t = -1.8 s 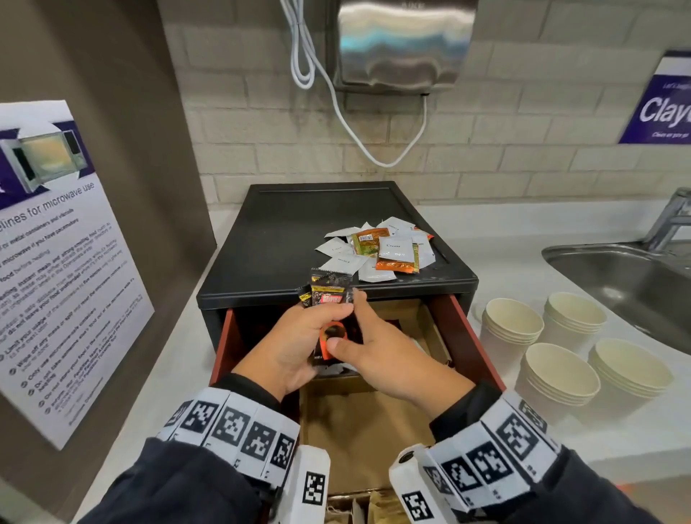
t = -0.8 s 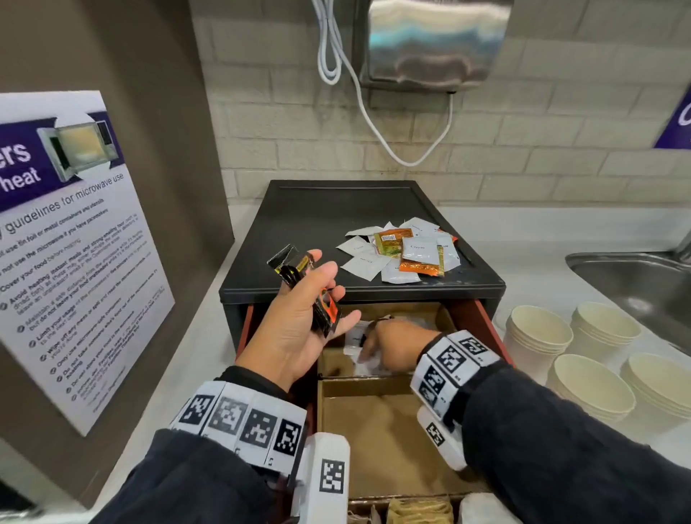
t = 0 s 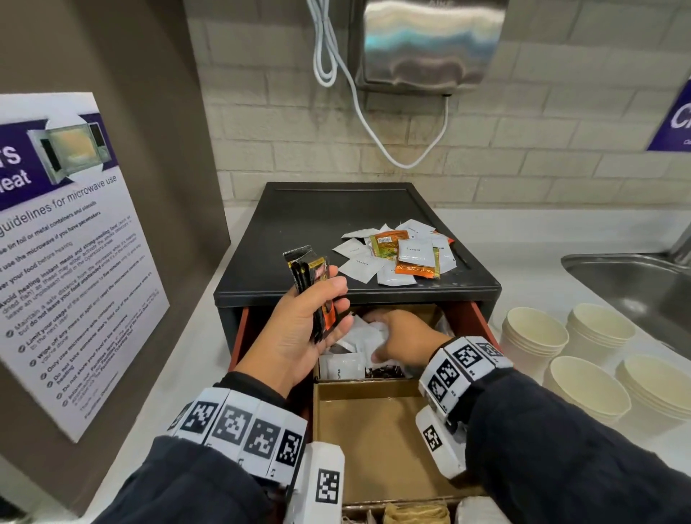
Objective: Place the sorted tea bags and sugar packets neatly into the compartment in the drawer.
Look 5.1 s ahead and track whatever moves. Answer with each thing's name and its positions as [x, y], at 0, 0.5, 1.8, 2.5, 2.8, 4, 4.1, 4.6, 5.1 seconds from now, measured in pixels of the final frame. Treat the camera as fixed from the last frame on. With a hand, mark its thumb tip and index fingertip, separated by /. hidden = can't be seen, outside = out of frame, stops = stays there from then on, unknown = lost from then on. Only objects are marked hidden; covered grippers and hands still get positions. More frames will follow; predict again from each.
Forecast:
stack of black and orange sachets: [314, 290] [339, 321] [302, 278] [307, 277] [310, 277] [309, 279] [311, 280] [317, 281] [335, 281]
bunch of white sachets: [358, 348] [369, 339] [365, 353] [364, 356] [356, 357] [379, 368] stops
single black and orange sachet: hidden hidden hidden hidden hidden [411, 345] [417, 345] [371, 318] [390, 309]
left hand: [343, 277]/[342, 265] [345, 357]/[347, 336] [311, 272]/[300, 258] [316, 269]/[299, 256] [318, 273]/[305, 261] [315, 274]/[302, 258] [318, 276]/[303, 262] [333, 284]/[323, 268] [351, 297]/[338, 277]
right hand: [371, 359]/[361, 319] [373, 341]/[363, 325] [381, 343]/[373, 317] [392, 336]/[380, 334] [370, 340]/[377, 343] [418, 332]/[410, 332] [422, 334]/[414, 329] [374, 325]/[374, 303] [405, 296]/[400, 283]

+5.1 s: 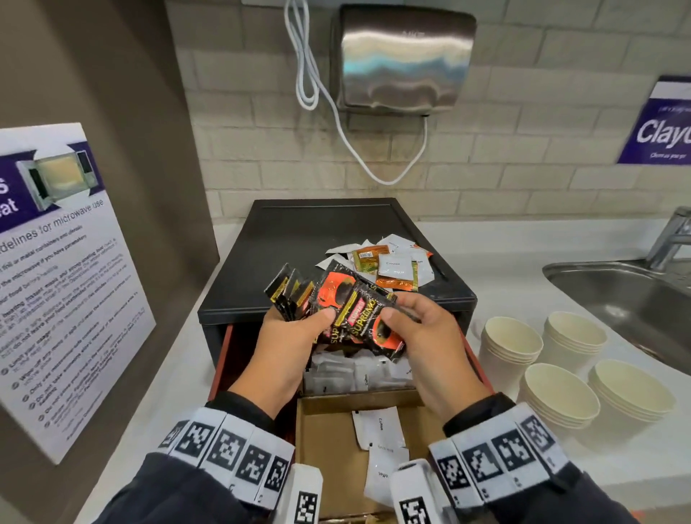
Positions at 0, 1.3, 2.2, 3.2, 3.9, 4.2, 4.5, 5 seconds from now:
stack of black and orange sachets: [315, 296] [352, 339] [345, 339] [291, 302] [289, 294] [285, 297] [283, 298] [268, 293]
bunch of white sachets: [354, 373] [354, 373] [354, 373] [354, 373] [354, 373] [354, 373] [354, 373] [320, 380]
left hand: [331, 311]/[319, 292] [348, 317]/[391, 324] [369, 360]/[383, 345] [324, 308]/[327, 287] [315, 298]/[321, 280] [320, 318]/[317, 282] [317, 315]/[312, 272] [288, 278]/[294, 266]
right hand: [382, 309]/[377, 296] [378, 308]/[379, 299] [378, 309]/[380, 307] [367, 450]/[368, 416] [391, 477]/[353, 408] [390, 477]/[387, 451] [394, 461]/[379, 431] [335, 363]/[323, 349]

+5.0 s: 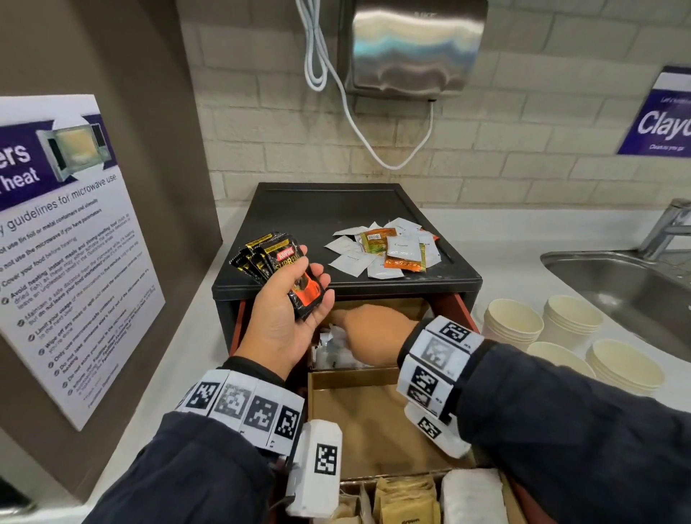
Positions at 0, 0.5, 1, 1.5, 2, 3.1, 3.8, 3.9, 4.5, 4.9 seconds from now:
stack of black and orange sachets: [283, 270] [281, 265] [307, 272] [372, 336] [359, 326] [358, 320] [352, 319] stops
bunch of white sachets: [339, 350] [318, 351] [373, 343] [385, 344] [398, 346] [425, 320] [425, 320] [426, 321] [380, 336] [386, 327]
left hand: [304, 255]/[308, 244] [304, 255]/[311, 244] [329, 271]/[344, 266] [370, 358]/[374, 350] [352, 338]/[344, 316] [330, 332]/[320, 318] [327, 347]/[324, 297] [328, 351]/[326, 300] [339, 346]/[328, 297] [347, 337]/[333, 301]
right hand: [345, 339]/[333, 327] [314, 358]/[317, 338] [376, 356]/[372, 343] [390, 360]/[398, 350] [404, 353]/[397, 332] [350, 340]/[361, 335] [334, 354]/[352, 334] [344, 354]/[357, 330] [383, 347]/[381, 333] [393, 341]/[394, 330]

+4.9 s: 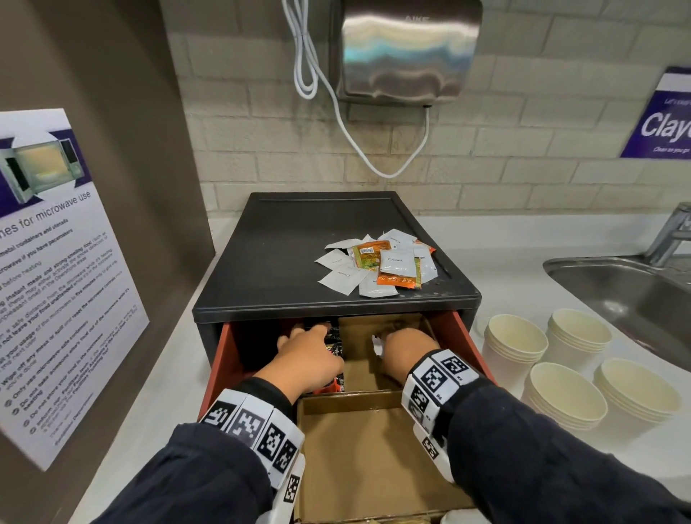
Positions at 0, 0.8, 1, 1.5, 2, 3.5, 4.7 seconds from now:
stack of black and orange sachets: [333, 352] [339, 397] [344, 364] stops
bunch of white sachets: [381, 345] [399, 355] [434, 315] [457, 302] [455, 306] [360, 323] [391, 337]
left hand: [338, 358]/[325, 319] [340, 342]/[378, 338] [390, 367]/[402, 350] [428, 395]/[418, 385] [416, 370]/[411, 339] [332, 296]/[334, 274] [384, 367]/[401, 320]
right hand: [389, 360]/[390, 347] [381, 357]/[368, 344] [425, 303]/[421, 283] [455, 292]/[451, 265] [456, 296]/[451, 269] [357, 308]/[362, 281] [367, 311]/[361, 301]

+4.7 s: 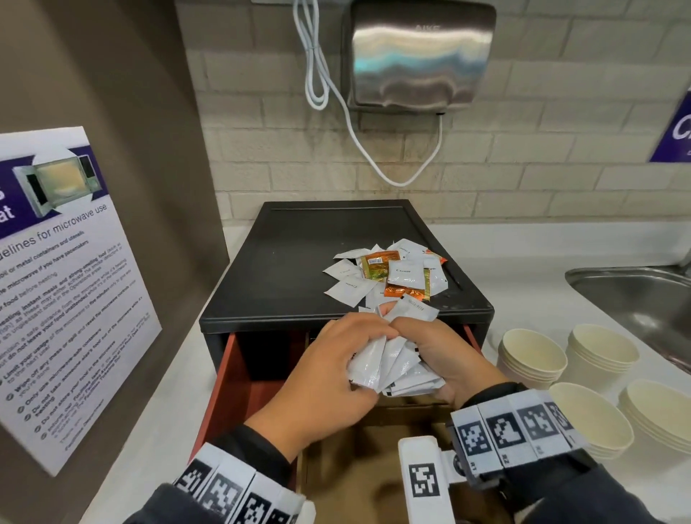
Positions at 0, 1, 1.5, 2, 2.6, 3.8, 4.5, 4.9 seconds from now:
bunch of white sachets: [395, 352] [394, 325] [379, 341] [381, 358] [382, 338] [377, 350] stops
left hand: [388, 384]/[404, 336] [344, 343]/[351, 313] [370, 337]/[345, 303] [394, 355]/[365, 305] [349, 331]/[350, 316] [378, 337]/[352, 306] [316, 317]/[299, 296] [348, 342]/[338, 318]
right hand: [372, 324]/[366, 314] [387, 306]/[394, 281] [369, 328]/[369, 305] [360, 324]/[353, 314] [377, 302]/[384, 288] [355, 323]/[350, 312] [362, 334]/[359, 327] [379, 337]/[364, 323]

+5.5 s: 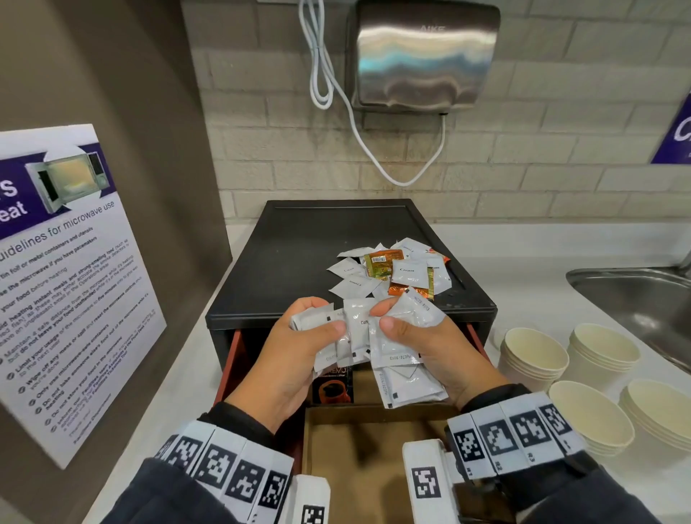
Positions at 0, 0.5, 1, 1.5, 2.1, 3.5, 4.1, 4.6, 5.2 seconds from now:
bunch of white sachets: [384, 346] [383, 347] [396, 339] [400, 337] [403, 333] [377, 355] [378, 358] [379, 366] [380, 350]
left hand: [346, 323]/[338, 308] [334, 313]/[327, 300] [356, 321]/[326, 293] [372, 334]/[358, 303] [338, 309]/[333, 294] [338, 333]/[333, 309] [352, 330]/[350, 302] [352, 312]/[340, 297] [360, 331]/[348, 304]
right hand: [382, 321]/[376, 309] [370, 324]/[367, 313] [394, 311]/[382, 307] [402, 304]/[387, 303] [411, 302]/[393, 291] [363, 334]/[356, 313] [360, 335]/[352, 313] [348, 344]/[347, 328] [375, 319]/[362, 301]

